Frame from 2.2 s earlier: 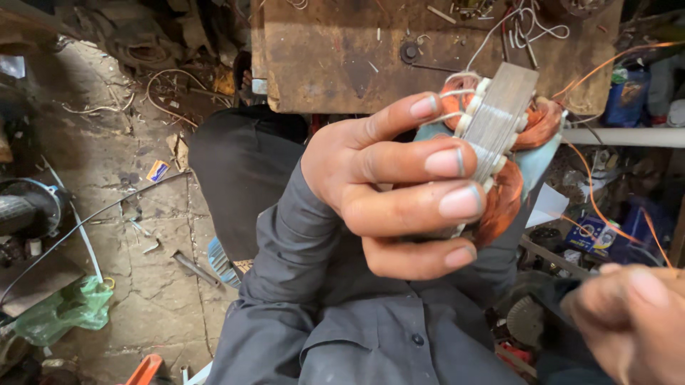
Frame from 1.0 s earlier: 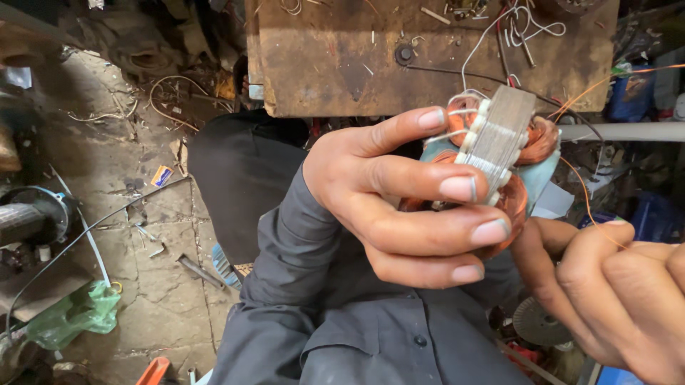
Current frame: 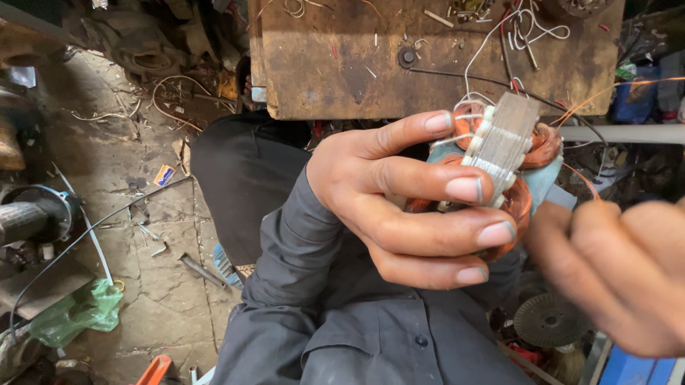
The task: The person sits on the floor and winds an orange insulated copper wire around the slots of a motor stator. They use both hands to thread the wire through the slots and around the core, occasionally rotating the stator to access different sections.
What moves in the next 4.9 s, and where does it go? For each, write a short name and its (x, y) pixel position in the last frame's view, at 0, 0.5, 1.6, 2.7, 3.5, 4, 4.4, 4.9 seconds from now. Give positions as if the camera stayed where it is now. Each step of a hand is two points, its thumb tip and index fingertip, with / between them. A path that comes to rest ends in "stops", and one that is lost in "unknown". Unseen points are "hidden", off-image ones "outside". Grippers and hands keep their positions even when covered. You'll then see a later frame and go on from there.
motor stator with copper windings: (498, 163) (463, 149) (410, 56) (397, 44) stops
thin orange copper wire: (584, 181) (476, 248) (394, 141) (388, 96) (393, 96) (404, 102) (414, 112) (410, 109)
left hand: (466, 183)/(467, 254) (475, 135)/(401, 169) (406, 124)/(368, 15) (382, 94)/(366, 5) (393, 99)/(386, 98) (395, 113)/(391, 111) (406, 140)/(407, 140) (409, 152)/(407, 153)
right hand: (578, 234)/(534, 202) (570, 214)/(515, 183) (436, 113)/(439, 65) (400, 91)/(407, 70) (402, 95)/(407, 65) (451, 89)/(449, 70) (430, 113)/(436, 95) (408, 160)/(412, 150)

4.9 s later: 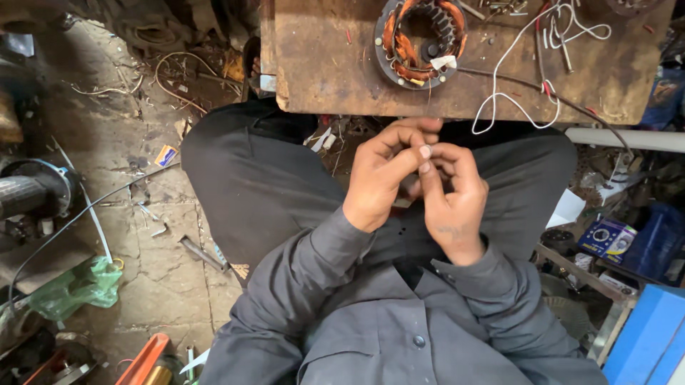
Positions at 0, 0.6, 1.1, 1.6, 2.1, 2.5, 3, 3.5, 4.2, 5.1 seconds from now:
thin orange copper wire: (429, 107) (424, 111) (425, 114) (420, 126) (410, 118) (395, 114) hidden hidden (474, 113) (422, 133)
left hand: (425, 154)/(423, 155) (438, 156)/(429, 149) (435, 152)/(430, 141) (409, 152)/(425, 142) (382, 144)/(391, 143) (362, 147)/(375, 146) (438, 95)/(460, 79) (513, 222)/(474, 179) (397, 107)/(398, 98) (423, 139)/(398, 117)
right hand: (423, 162)/(428, 151) (434, 133)/(433, 123) (438, 126)/(434, 122) (434, 89)/(443, 89) (444, 76)/(446, 78) (440, 85)/(444, 86) (405, 100)/(419, 98) (409, 125)/(418, 118) (469, 118)/(478, 106) (456, 181)/(436, 164)

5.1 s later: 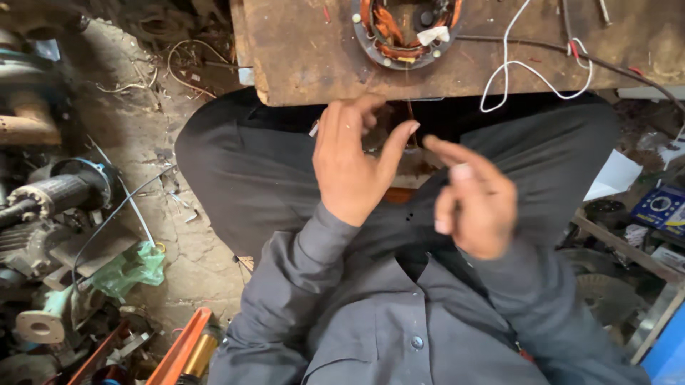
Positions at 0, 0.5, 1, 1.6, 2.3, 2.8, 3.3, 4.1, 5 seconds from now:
thin orange copper wire: (411, 115) (418, 74) (405, 82) (308, 144) (302, 149) (459, 45) (487, 46) (471, 53) (470, 72)
left hand: (414, 121)/(380, 99) (410, 126)/(403, 100) (316, 138)/(336, 138) (156, 79)/(139, 67) outside outside outside outside outside/(177, 1)
right hand: (462, 164)/(441, 144) (429, 81)/(433, 79) (436, 65)/(442, 68) (428, 78)/(442, 60) (444, 79)/(449, 65) (470, 69)/(486, 39) (518, 29)/(518, 30) (495, 51)/(497, 50) (488, 72)/(493, 65)

